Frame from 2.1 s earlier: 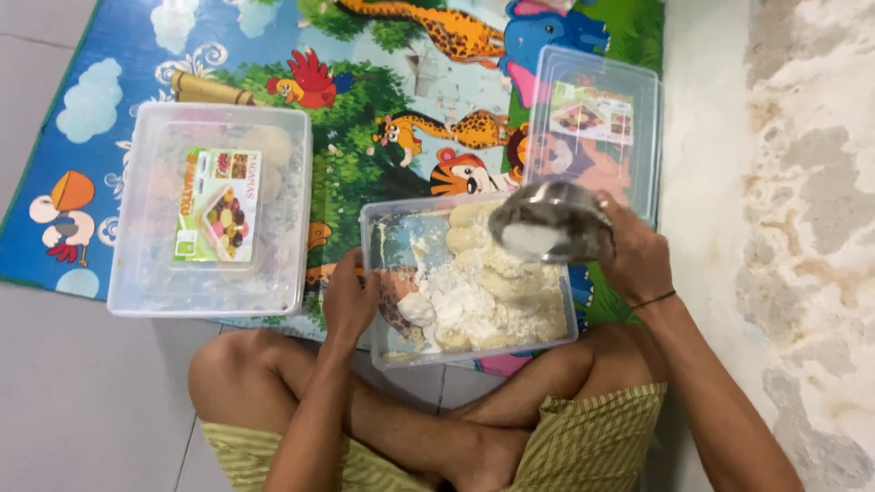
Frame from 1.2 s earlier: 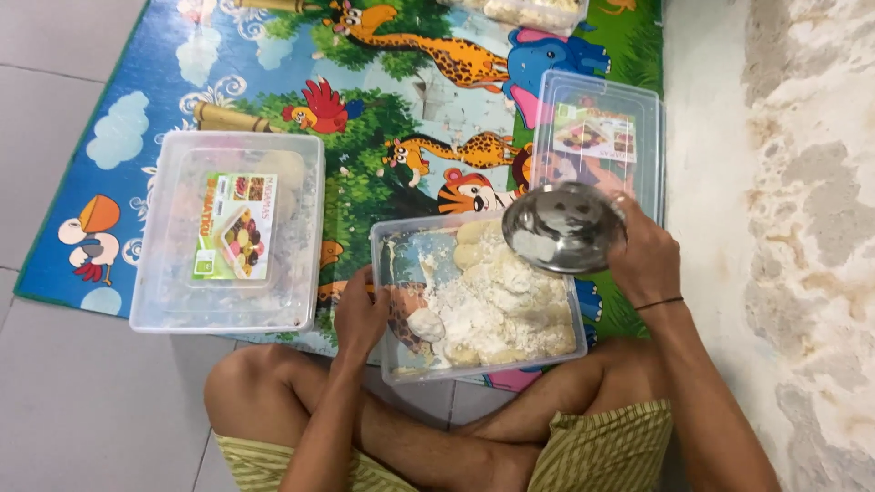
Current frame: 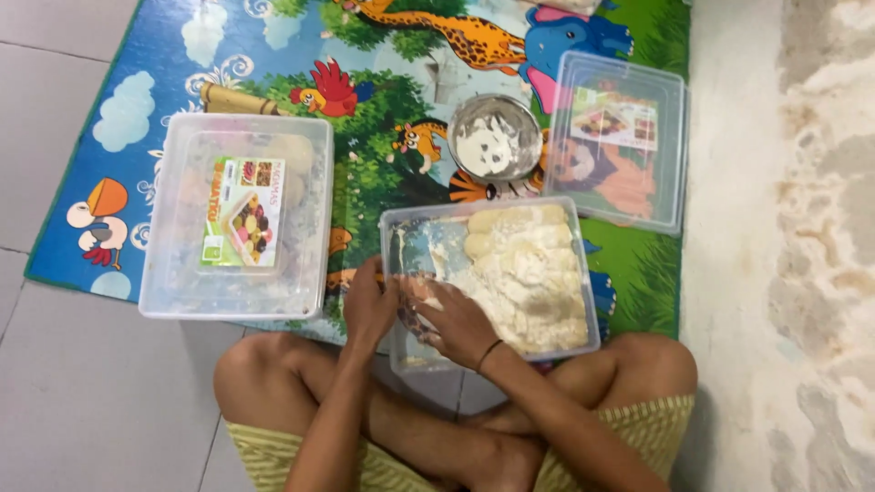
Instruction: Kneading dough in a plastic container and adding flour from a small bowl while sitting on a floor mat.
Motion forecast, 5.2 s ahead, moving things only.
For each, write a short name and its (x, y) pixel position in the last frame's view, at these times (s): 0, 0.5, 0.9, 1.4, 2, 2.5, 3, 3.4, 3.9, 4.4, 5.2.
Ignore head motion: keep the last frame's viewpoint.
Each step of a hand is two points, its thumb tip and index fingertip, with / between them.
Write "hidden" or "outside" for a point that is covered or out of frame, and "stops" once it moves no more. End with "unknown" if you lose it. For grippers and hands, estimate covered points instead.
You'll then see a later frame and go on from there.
small lump of dough: (431, 309) (487, 305) (494, 313) (499, 308) (462, 314) (429, 321) (473, 319) (504, 318) (456, 325) (434, 326) (462, 327)
left hand: (385, 279)/(383, 261) (391, 275)/(373, 246) (389, 267)/(383, 247) (425, 273)/(427, 312) (513, 345)/(514, 318) (420, 284)/(434, 314) (455, 307)/(487, 305) (464, 301)/(476, 289) (468, 309)/(471, 322) (418, 284)/(434, 321) (505, 332)/(506, 312)
right hand: (432, 328)/(418, 304) (494, 283)/(484, 286) (495, 272)/(495, 302) (505, 279)/(492, 288) (520, 286)/(471, 278) (476, 299)/(455, 291) (440, 333)/(442, 314) (509, 286)/(512, 310) (497, 298)/(454, 304) (456, 314)/(445, 304) (516, 292)/(497, 305)

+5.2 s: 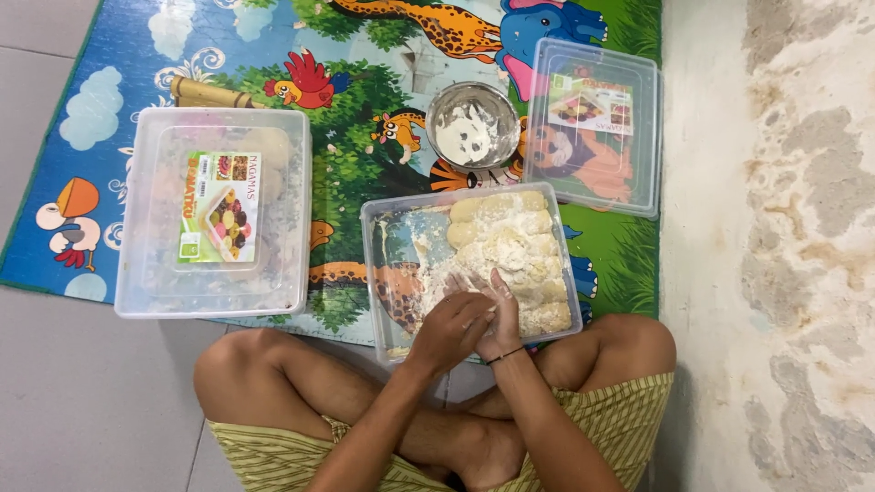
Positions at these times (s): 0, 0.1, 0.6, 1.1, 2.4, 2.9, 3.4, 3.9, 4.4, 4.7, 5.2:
small lump of dough: (443, 313) (447, 314) (463, 314) (453, 293) (472, 289) (463, 311) (488, 310) (479, 279) (458, 285) (481, 295) (475, 294)
left hand: (485, 315)/(486, 296) (481, 310)/(482, 291) (453, 286)/(462, 274) (429, 272)/(458, 277) (463, 291)/(473, 283) (459, 286)/(452, 272) (458, 286)/(465, 281) (461, 288)/(456, 279) (439, 278)/(439, 269) (489, 316)/(469, 280) (487, 315)/(481, 283)
right hand: (496, 278)/(478, 291) (495, 278)/(479, 293) (488, 282)/(481, 305) (504, 275)/(465, 271) (473, 275)/(475, 261) (474, 269)/(456, 284) (496, 271)/(498, 294) (513, 260)/(492, 256) (479, 274)/(474, 276) (500, 268)/(487, 272) (505, 265)/(487, 285)

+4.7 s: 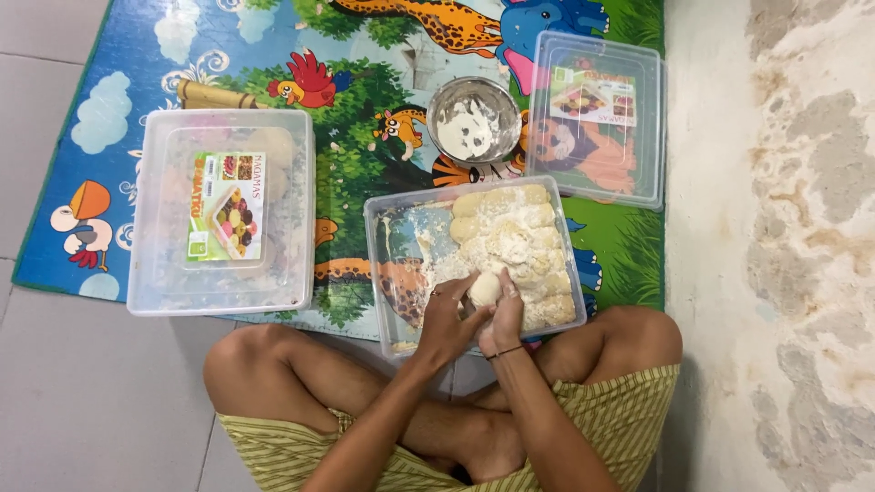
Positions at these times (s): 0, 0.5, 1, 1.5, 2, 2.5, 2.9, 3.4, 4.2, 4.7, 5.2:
small lump of dough: (485, 288) (479, 288) (481, 303) (455, 299) (424, 295) (444, 301) (459, 306) (476, 311) (423, 292) (441, 295) (479, 307)
left hand: (493, 309)/(473, 274) (492, 308)/(485, 276) (460, 287)/(464, 264) (412, 269)/(421, 277) (434, 262)/(445, 299) (460, 289)/(468, 261) (475, 279)/(456, 245) (473, 294)/(456, 256) (440, 272)/(444, 299) (421, 262)/(455, 273) (413, 270)/(467, 259)
right hand: (505, 261)/(491, 265) (510, 259)/(491, 278) (500, 260)/(491, 285) (454, 299)/(438, 277) (453, 283)/(435, 287) (481, 248)/(452, 252) (477, 281)/(461, 295) (482, 272)/(482, 293) (476, 279)/(442, 287) (440, 311)/(454, 278) (500, 273)/(486, 286)

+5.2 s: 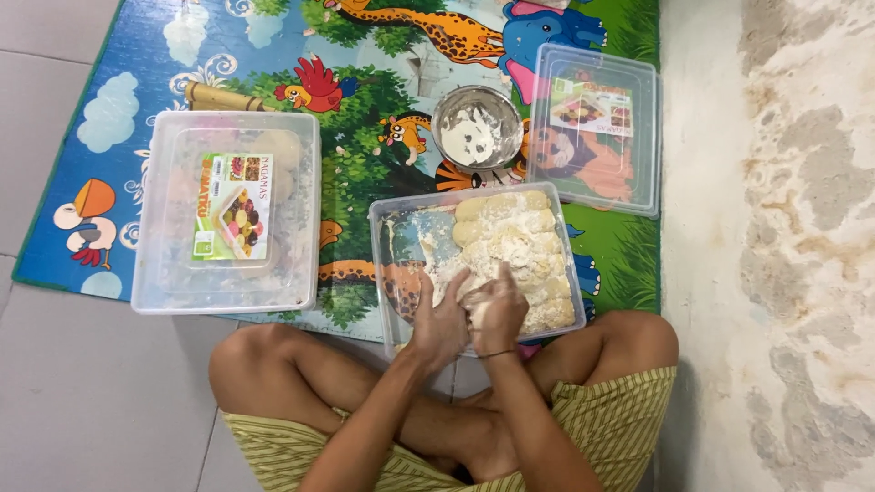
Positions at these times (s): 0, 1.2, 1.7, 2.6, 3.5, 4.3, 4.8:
small lump of dough: (479, 312) (431, 308) hidden hidden (463, 290) (480, 316) (484, 317)
left hand: (415, 273)/(467, 264) (419, 262)/(429, 298) (417, 274)/(490, 273) (490, 313)/(492, 309) (433, 269)/(465, 261) (470, 287)/(464, 258) (447, 281)/(450, 260)
right hand: (499, 278)/(485, 290) (470, 291)/(461, 279) (439, 315)/(439, 307) (516, 277)/(458, 268) (488, 294)/(484, 278) (504, 274)/(478, 260) (503, 283)/(484, 305)

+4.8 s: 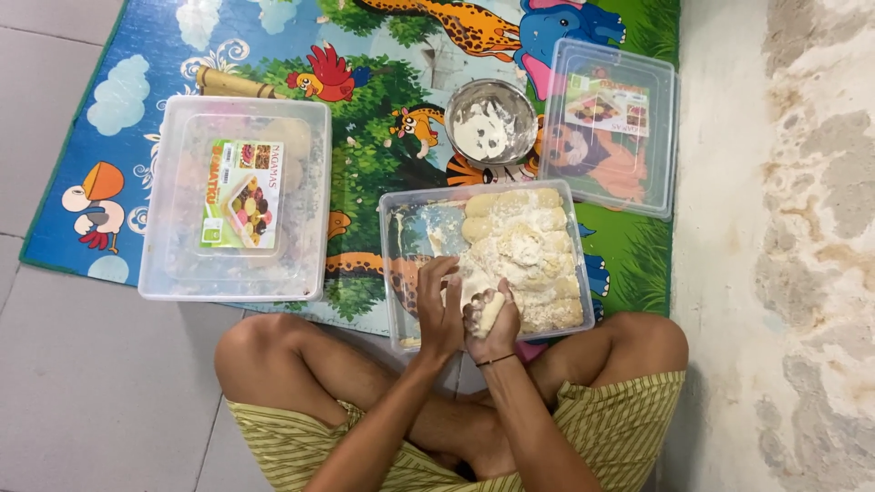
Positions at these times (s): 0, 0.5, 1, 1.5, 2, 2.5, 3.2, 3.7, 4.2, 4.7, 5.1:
small lump of dough: (489, 312) (494, 313) (482, 297) (474, 304) (469, 298) (486, 308) (500, 318) (492, 303) (456, 297) (422, 291) (450, 301)
left hand: (455, 274)/(459, 253) (461, 280)/(474, 265) (480, 280)/(477, 284) (469, 272)/(473, 299) (475, 275)/(463, 259) (461, 268)/(461, 256) (467, 272)/(472, 261) (474, 292)/(478, 267) (494, 297)/(491, 283) (412, 253)/(430, 283) (505, 321)/(505, 296)
right hand: (509, 277)/(490, 299) (514, 272)/(499, 299) (511, 273)/(492, 283) (493, 268)/(482, 286) (486, 276)/(458, 276) (491, 274)/(488, 291) (496, 281)/(499, 303) (510, 266)/(488, 272) (510, 271)/(469, 281) (482, 285)/(454, 290) (510, 273)/(489, 280)

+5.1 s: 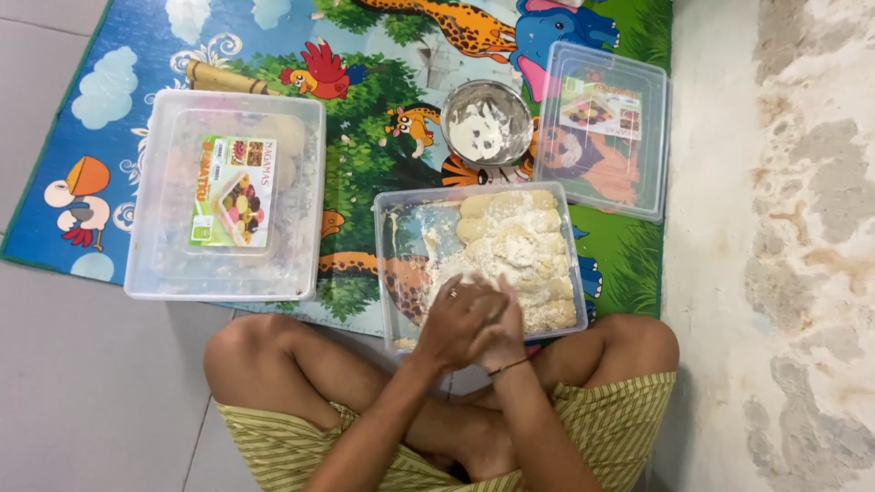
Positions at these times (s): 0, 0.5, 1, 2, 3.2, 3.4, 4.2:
small lump of dough: (446, 304) (483, 316) (481, 324) (452, 289) (481, 326) (447, 306) (496, 294)
left hand: (502, 324)/(501, 299) (476, 302)/(484, 287) (501, 308)/(501, 292) (403, 250)/(458, 259) (506, 316)/(506, 310) (434, 269)/(453, 301) (443, 272)/(482, 258)
right hand: (505, 275)/(484, 283) (490, 276)/(481, 294) (491, 279)/(479, 300) (503, 280)/(498, 264) (518, 276)/(470, 261) (506, 280)/(471, 271) (520, 269)/(498, 269)

